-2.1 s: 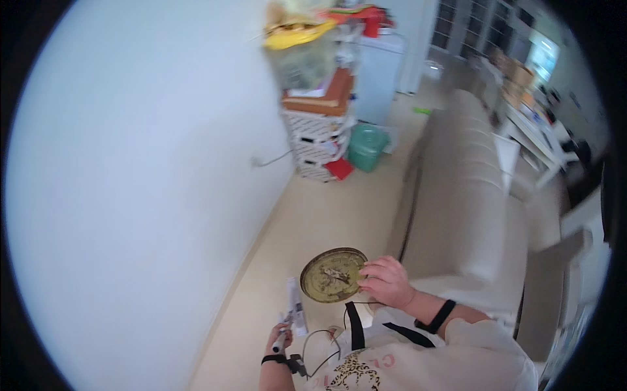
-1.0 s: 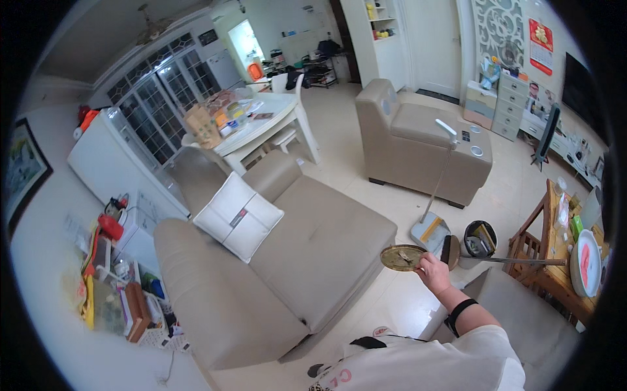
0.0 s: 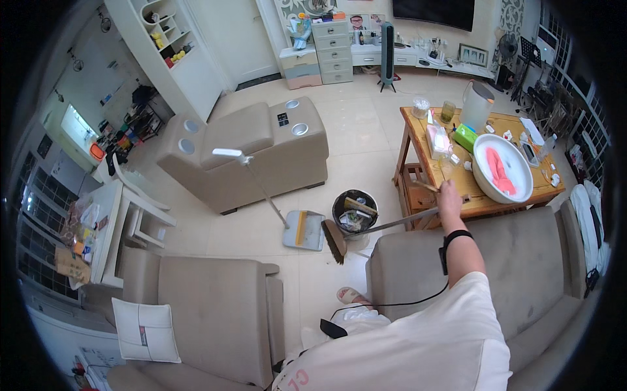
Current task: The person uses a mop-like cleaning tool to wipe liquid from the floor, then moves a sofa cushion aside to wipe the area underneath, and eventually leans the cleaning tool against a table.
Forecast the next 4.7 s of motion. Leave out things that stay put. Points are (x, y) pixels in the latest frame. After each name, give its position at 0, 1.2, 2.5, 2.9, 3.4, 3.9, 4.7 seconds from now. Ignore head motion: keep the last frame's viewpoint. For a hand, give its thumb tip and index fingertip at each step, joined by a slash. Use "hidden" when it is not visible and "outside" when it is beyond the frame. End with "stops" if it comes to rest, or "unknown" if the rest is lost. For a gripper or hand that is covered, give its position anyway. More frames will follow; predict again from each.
round brass plate: (431, 188) (467, 202) hidden hidden hidden hidden hidden
white sponge mop: hidden hidden outside outside (386, 387) (377, 386) outside
left hand: (273, 333)/(270, 330) (295, 375)/(287, 373) outside outside (397, 379)/(400, 376) (386, 378)/(389, 374) outside
right hand: (443, 194)/(443, 191) (475, 198)/(475, 200) (262, 360)/(248, 368) (285, 378)/outside (278, 339)/(270, 357) (256, 332)/(247, 347) outside

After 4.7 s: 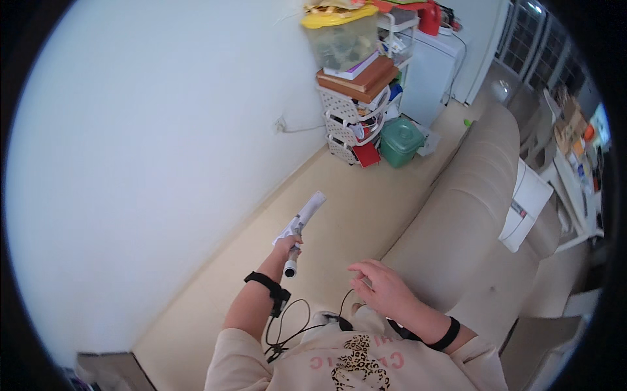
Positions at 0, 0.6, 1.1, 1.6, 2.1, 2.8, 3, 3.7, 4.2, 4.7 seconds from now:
white sponge mop: (296, 227) (313, 223) (308, 207) (325, 202) (370, 222) (313, 312) (315, 294) (317, 233) (321, 323) (314, 215)
left hand: (299, 242)/(297, 241) (324, 240)/(315, 236) (318, 221)/(305, 219) (343, 223)/(327, 221) (373, 255)/(361, 240) (307, 343)/(299, 328) (309, 325)/(300, 309) (318, 265)/(305, 251) (326, 352)/(312, 342) (317, 249)/(305, 235)
right hand: (355, 284)/(354, 270) (330, 250)/(323, 260) (312, 229)/(312, 237) (350, 234)/(348, 238) (372, 273)/(364, 277) (295, 348)/(281, 356) (296, 329)/(284, 336) (313, 274)/(304, 286) (313, 360)/(304, 370) (309, 255)/(298, 262)

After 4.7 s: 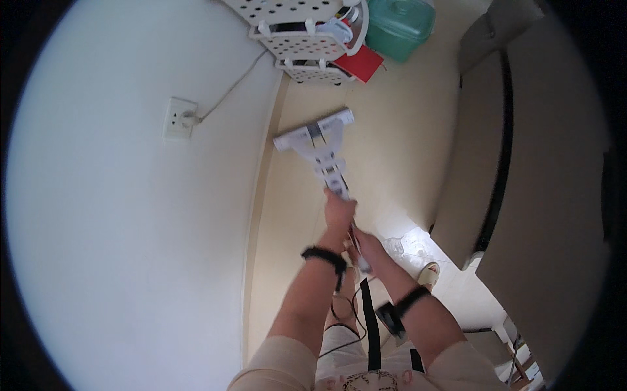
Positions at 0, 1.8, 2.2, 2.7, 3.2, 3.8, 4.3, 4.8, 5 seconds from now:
white sponge mop: (329, 168) (411, 247) (428, 258) (374, 236) (372, 246) (402, 242) (460, 218) (360, 254) (322, 267)
left hand: (353, 204)/(329, 193) (442, 261)/(422, 262) (457, 269)/(442, 269) (407, 242)/(391, 246) (409, 245)/(394, 253) (436, 239)/(420, 251) (492, 215)/(476, 227) (398, 243)/(381, 257) (351, 249)/(342, 258)
right hand: (355, 227)/(347, 242) (451, 283)/(451, 288) (464, 285)/(468, 300) (415, 258)/(422, 274) (426, 253)/(434, 261) (457, 245)/(463, 251) (515, 222)/(522, 228) (420, 253)/(433, 256) (367, 260)/(384, 261)

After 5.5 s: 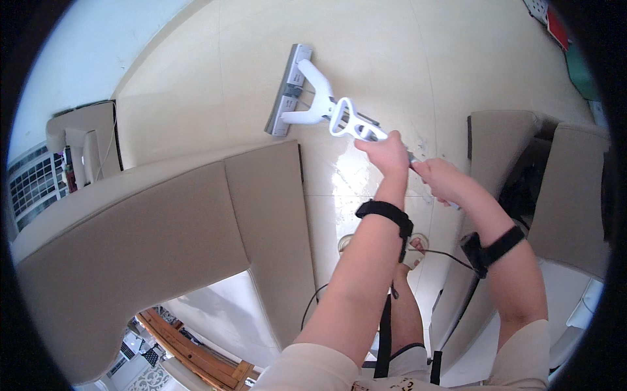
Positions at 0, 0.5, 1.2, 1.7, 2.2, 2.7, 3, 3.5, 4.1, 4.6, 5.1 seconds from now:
white sponge mop: (343, 117) (417, 202) (354, 114) (390, 186) (372, 257) (351, 137) (355, 141) (366, 248) (367, 167) (365, 208) (383, 221)
left hand: (394, 134)/(368, 138) (451, 242)/(427, 232) (378, 165)/(351, 145) (394, 231)/(378, 209) (379, 288)/(366, 275) (363, 181)/(346, 162) (366, 186)/(351, 170) (384, 284)/(365, 273) (377, 214)/(357, 195) (372, 240)/(358, 229) (316, 240)/(307, 226)
right hand: (415, 164)/(427, 185) (456, 278)/(457, 289) (374, 199)/(371, 220) (381, 258)/(377, 256) (367, 310)/(356, 323) (357, 205)/(349, 227) (360, 214)/(355, 225) (377, 311)/(376, 320) (366, 240)/(360, 253) (361, 266)/(349, 277) (384, 264)/(389, 271)

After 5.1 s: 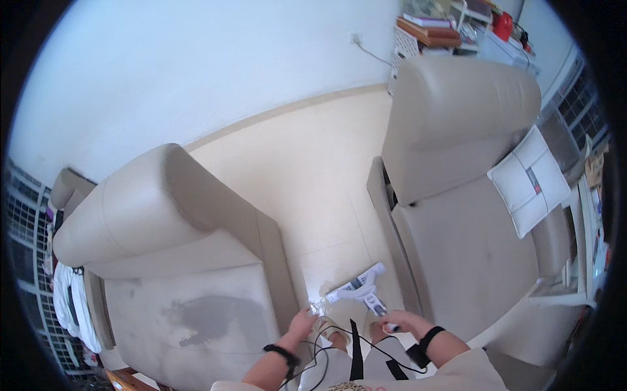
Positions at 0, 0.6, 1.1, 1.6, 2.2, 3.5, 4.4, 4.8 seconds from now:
white sponge mop: (372, 301) (385, 260) (394, 257) (382, 259) stops
long stained beige sofa: (176, 274) (176, 274) (176, 274) (176, 274) (176, 274) (211, 272) (177, 258) (177, 258)
left hand: (322, 315)/(312, 309) (283, 387)/(276, 387) outside outside outside outside outside outside
right hand: (381, 319)/(386, 324) (425, 248)/(426, 248) (422, 249)/(421, 240) (336, 241)/(333, 218) (219, 181)/(216, 155) (207, 85)/(198, 72) (229, 272)/(208, 247) (262, 228)/(249, 194)

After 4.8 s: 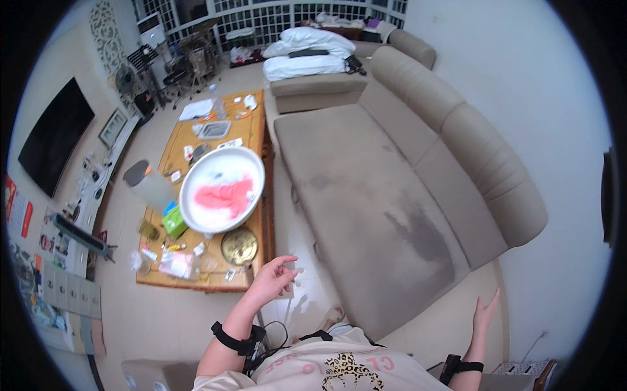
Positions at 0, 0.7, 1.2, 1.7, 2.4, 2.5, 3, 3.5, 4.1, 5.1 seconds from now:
long stained beige sofa: (387, 191) (387, 191) (387, 191) (387, 191) (379, 178) (378, 179) (385, 179) (383, 170) (374, 185) (386, 155)
left hand: (294, 274)/(295, 263) (343, 177)/(340, 174) (368, 158)/(366, 149) (300, 193)/(281, 184) (305, 189)/(287, 180) (309, 187)/(291, 179) (328, 184)/(310, 175) (322, 189)/(304, 182) (276, 174)/(259, 180) (305, 154)/(288, 154)
right hand: (481, 300)/(500, 289) (473, 231)/(490, 220) (465, 197)/(481, 186) (406, 242)/(421, 236) (396, 214)/(408, 207) (400, 212)/(411, 204) (416, 206)/(425, 199) (372, 200)/(384, 193) (371, 239)/(384, 230) (370, 172)/(381, 167)

